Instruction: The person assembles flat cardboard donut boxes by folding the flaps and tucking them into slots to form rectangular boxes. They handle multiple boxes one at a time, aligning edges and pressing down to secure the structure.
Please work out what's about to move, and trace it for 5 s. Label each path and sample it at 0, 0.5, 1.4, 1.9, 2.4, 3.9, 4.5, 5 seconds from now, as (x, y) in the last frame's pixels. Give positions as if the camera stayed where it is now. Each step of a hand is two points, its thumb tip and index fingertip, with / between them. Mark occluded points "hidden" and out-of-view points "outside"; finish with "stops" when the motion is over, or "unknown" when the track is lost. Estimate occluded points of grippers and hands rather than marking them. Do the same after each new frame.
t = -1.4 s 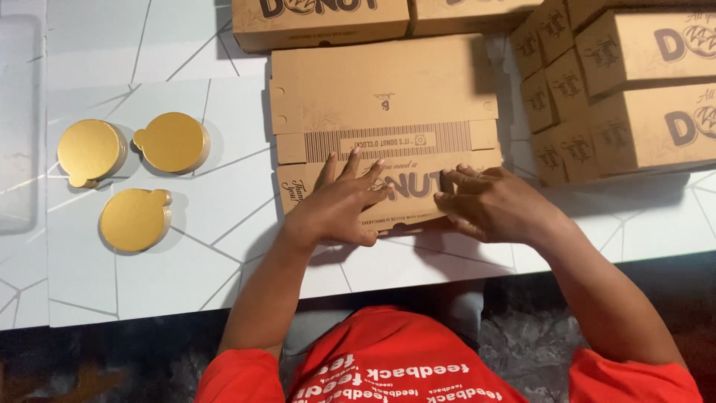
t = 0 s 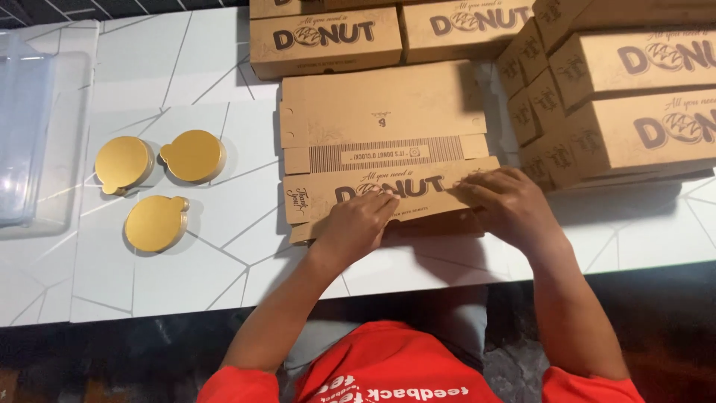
flat cardboard donut box blank: (385, 151) (386, 151) (387, 151) (387, 146) (386, 147) (390, 153) (391, 158) (426, 103)
left hand: (374, 221)/(396, 202) (315, 228)/(336, 209) (282, 128)/(285, 128) (287, 118)/(275, 124) (291, 115)/(287, 121) (298, 119)/(297, 108) (303, 120)/(300, 111) (270, 110)/(309, 123)
right hand: (463, 206)/(457, 194) (407, 225)/(400, 201) (437, 219)/(417, 199) (441, 210)/(424, 190) (443, 214)/(423, 192) (471, 83)/(462, 73) (445, 98)/(429, 98) (538, 51)/(543, 43)

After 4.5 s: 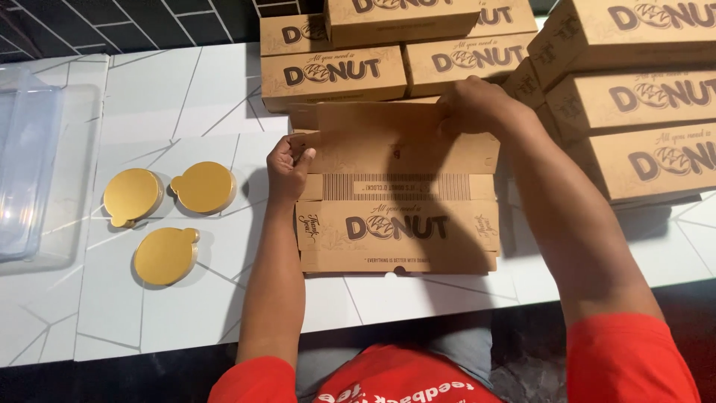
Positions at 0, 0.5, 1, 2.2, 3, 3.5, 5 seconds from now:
flat cardboard donut box blank: (397, 185) (432, 135) (409, 77) (393, 144) (387, 132) stops
left hand: (312, 151)/(309, 142) (283, 144)/(319, 154) (258, 137)/(306, 127) (378, 195)/(365, 163) (364, 216)/(363, 204) (356, 194)/(371, 183) (363, 199)/(361, 175)
right hand: (450, 130)/(434, 129) (538, 90)/(542, 82) (481, 154)/(461, 142) (395, 236)/(392, 196) (414, 200)/(412, 191) (414, 177)/(402, 170) (400, 203)/(404, 159)

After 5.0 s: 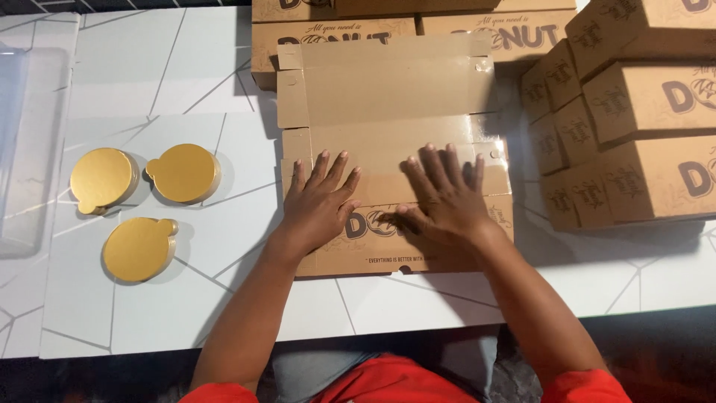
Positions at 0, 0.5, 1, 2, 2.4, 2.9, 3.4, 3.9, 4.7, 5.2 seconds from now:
left hand: (359, 202)/(359, 174) (370, 215)/(377, 190) (340, 210)/(343, 196) (356, 211)/(344, 185) (401, 230)/(399, 203) (354, 205)/(344, 186) (381, 222)/(379, 192) (341, 206)/(331, 180) (373, 216)/(373, 192) (347, 206)/(340, 182)
right hand: (400, 207)/(408, 158) (407, 195)/(407, 159) (405, 195)/(406, 159) (397, 194)/(405, 156) (416, 192)/(427, 155) (384, 200)/(391, 161) (426, 189)/(435, 154) (402, 194)/(413, 156) (425, 187)/(429, 153) (385, 199)/(386, 164)

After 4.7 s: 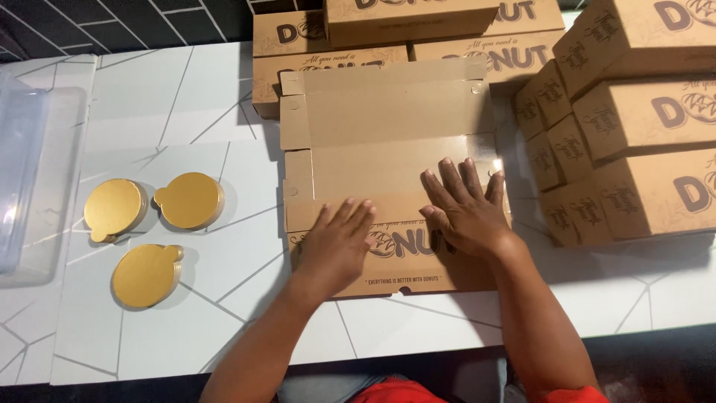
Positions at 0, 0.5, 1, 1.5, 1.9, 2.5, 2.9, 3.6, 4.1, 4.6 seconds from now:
left hand: (372, 239)/(373, 214) (347, 229)/(340, 205) (390, 252)/(392, 225) (348, 234)/(341, 210) (355, 235)/(349, 210) (353, 231)/(348, 209) (353, 232)/(348, 210) (348, 230)/(342, 206) (349, 230)/(340, 204) (385, 250)/(389, 224)
right hand: (423, 209)/(426, 174) (384, 221)/(385, 187) (420, 211)/(421, 176) (389, 224)/(388, 188) (418, 210)/(419, 177) (411, 211)/(416, 177) (391, 219)/(390, 186) (416, 209)/(417, 176) (392, 221)/(390, 187) (414, 212)/(416, 178)

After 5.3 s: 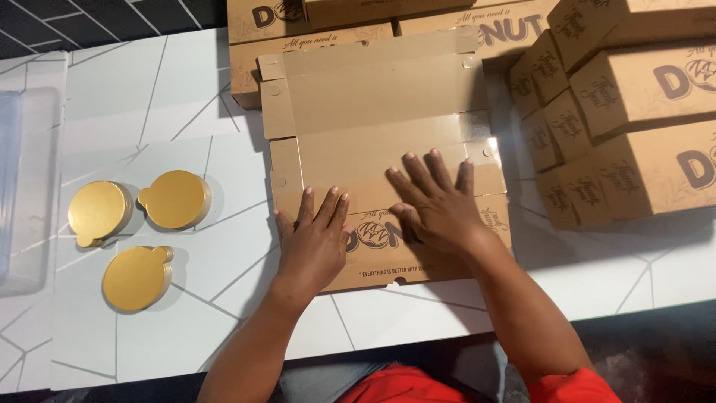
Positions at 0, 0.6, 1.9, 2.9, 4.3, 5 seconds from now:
flat cardboard donut box blank: (378, 125) (380, 125) (374, 123) (388, 168) (383, 176) (382, 176)
left hand: (351, 224)/(344, 198) (369, 234)/(370, 205) (340, 203)/(334, 195) (344, 200)/(320, 180) (353, 218)/(333, 176) (369, 231)/(351, 183)
right hand: (392, 206)/(390, 172) (408, 199)/(409, 163) (461, 187)/(446, 164) (439, 180)/(464, 162) (415, 205)/(416, 165) (407, 221)/(414, 169)

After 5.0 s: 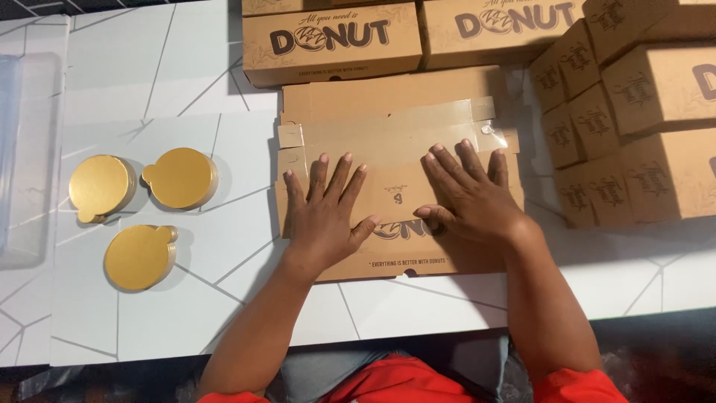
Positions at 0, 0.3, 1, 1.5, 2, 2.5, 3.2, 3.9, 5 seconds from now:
left hand: (378, 220)/(362, 169) (392, 222)/(378, 172) (390, 222)/(375, 172) (383, 221)/(363, 170) (386, 221)/(365, 170) (385, 221)/(365, 170) (378, 217)/(355, 167) (385, 221)/(371, 172) (387, 221)/(369, 172)
right hand: (418, 212)/(427, 158) (396, 220)/(398, 168) (398, 221)/(399, 169) (414, 213)/(421, 159) (406, 217)/(411, 161) (397, 222)/(401, 163) (410, 209)/(423, 154) (407, 209)/(421, 153) (403, 211)/(416, 156)

